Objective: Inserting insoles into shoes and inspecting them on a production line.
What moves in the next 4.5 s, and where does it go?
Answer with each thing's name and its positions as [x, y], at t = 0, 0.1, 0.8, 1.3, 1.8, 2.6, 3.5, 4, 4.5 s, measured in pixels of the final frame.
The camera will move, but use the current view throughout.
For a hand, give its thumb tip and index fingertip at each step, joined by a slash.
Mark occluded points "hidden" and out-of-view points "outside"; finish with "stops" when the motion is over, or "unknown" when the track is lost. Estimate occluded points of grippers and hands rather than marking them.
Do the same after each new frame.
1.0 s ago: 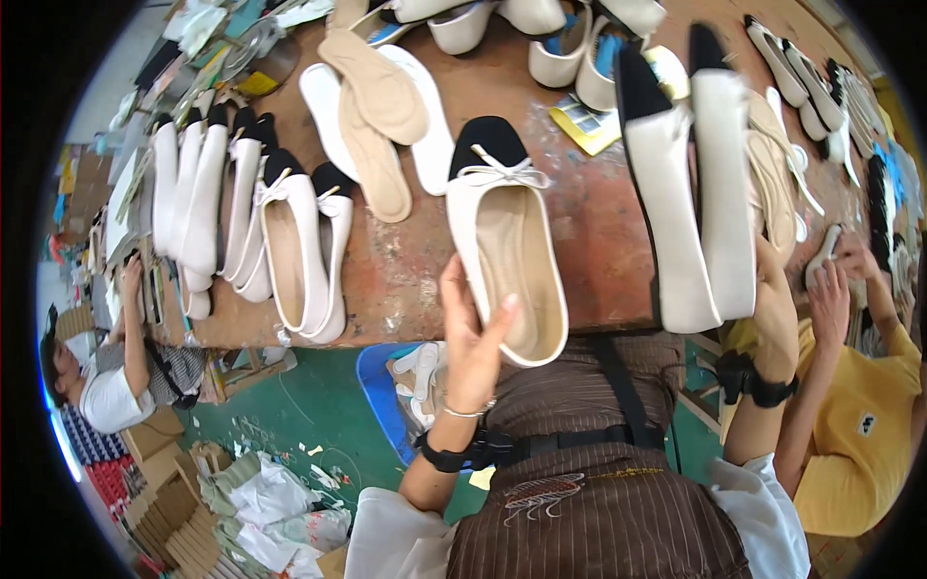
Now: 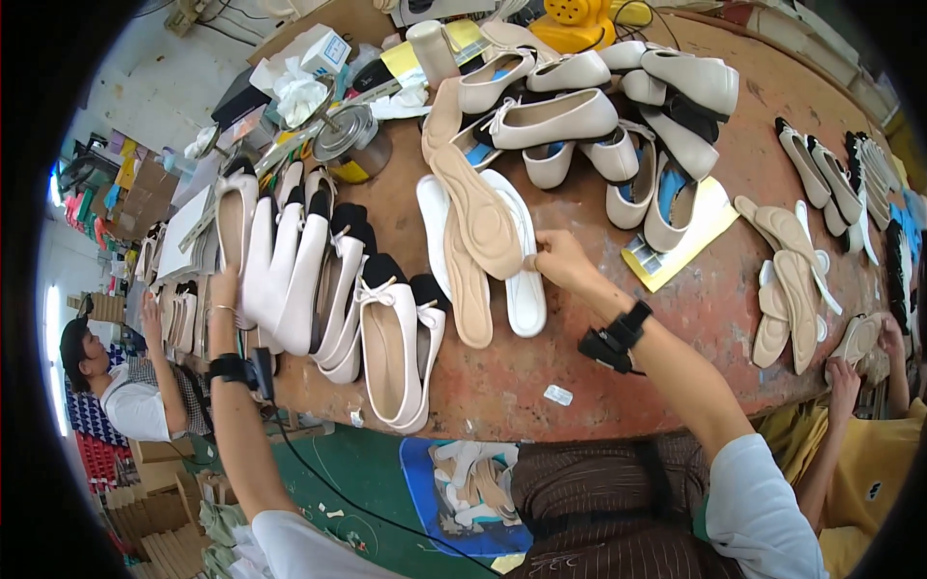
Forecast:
pair of cream flats with black toes: [272, 261] [292, 241] [278, 247] stops
beige padded insole: [478, 210] [516, 212] [557, 252] [669, 267] [522, 261] [487, 227] stops
beige insole with white underside: [521, 258] [559, 244] [624, 276] [659, 162] [751, 280] [778, 362] [607, 381] [598, 377] [601, 367]
beige padded insole: [466, 282] [520, 279] [510, 352] [425, 250] [440, 251] stops
white insole: [433, 229] [478, 220] [502, 226] [383, 202] [420, 215] stops
cream flat with black toe and bow: [553, 119] [553, 119] [553, 119] [553, 119] [553, 119] [637, 294] [577, 377] stops
left hand: [219, 228]/[225, 234] [255, 252]/[257, 256] [524, 306]/[527, 272] [407, 238]/[370, 226] [538, 252]/[543, 258] [615, 384]/[591, 367] [567, 438]/[471, 394] [565, 446]/[498, 377] [548, 420]/[526, 403]
right hand: [529, 265]/[527, 252] [561, 251]/[559, 238] [644, 336]/[600, 327] [718, 330]/[710, 288] [761, 317]/[751, 292] [808, 336]/[775, 301] [554, 422]/[544, 412] [545, 436]/[513, 422] [584, 408]/[558, 398]

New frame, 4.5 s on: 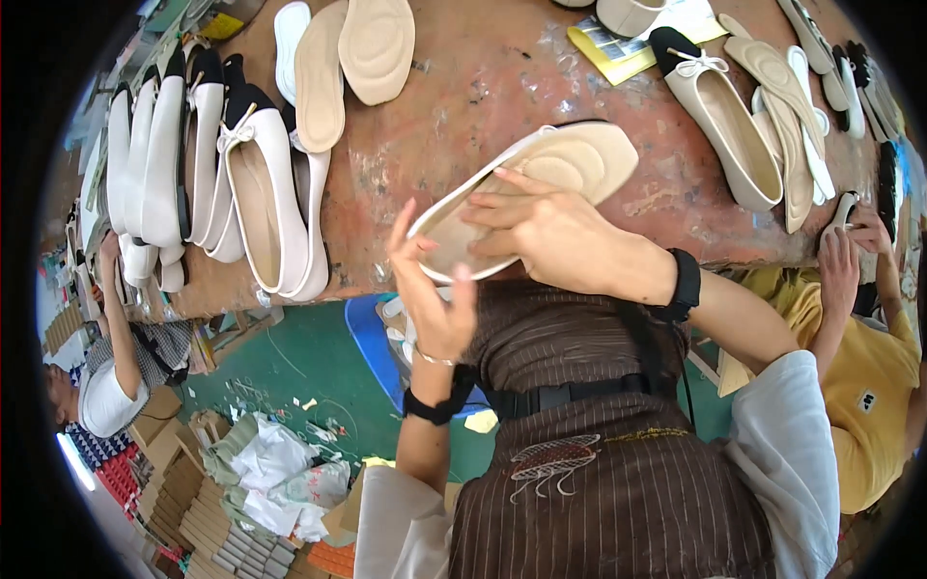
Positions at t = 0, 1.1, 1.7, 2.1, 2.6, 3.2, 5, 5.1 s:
beige padded insole: [377, 43] [377, 43] [377, 43] [377, 43] [377, 43] [377, 43] [535, 206] [531, 210]
beige insole with white underside: [539, 181] hidden hidden hidden [534, 205] [152, 237] hidden hidden
cream flat with black toe and bow: [507, 203] [557, 182] [556, 180] [558, 176] [547, 193] [141, 212] hidden hidden
cream flat with black toe and bow: [720, 119] [720, 119] [720, 119] [720, 119] [733, 136] hidden hidden hidden
cream flat with black toe and bow: outside outside outside outside outside outside [499, 203] [495, 204]
left hand: [471, 263]/[438, 243] [584, 296]/[566, 267] [586, 293]/[568, 264] [584, 289]/[568, 238] [516, 230]/[504, 176] [157, 283]/[145, 250] [490, 286]/[365, 239] [492, 289]/[358, 247]
right hand: [521, 242]/[483, 231] [554, 195]/[549, 140] [559, 183]/[553, 145] [536, 165]/[538, 132] [752, 173]/[754, 170] [461, 69]/[447, 42] [480, 267]/[454, 251] [474, 271]/[447, 254]

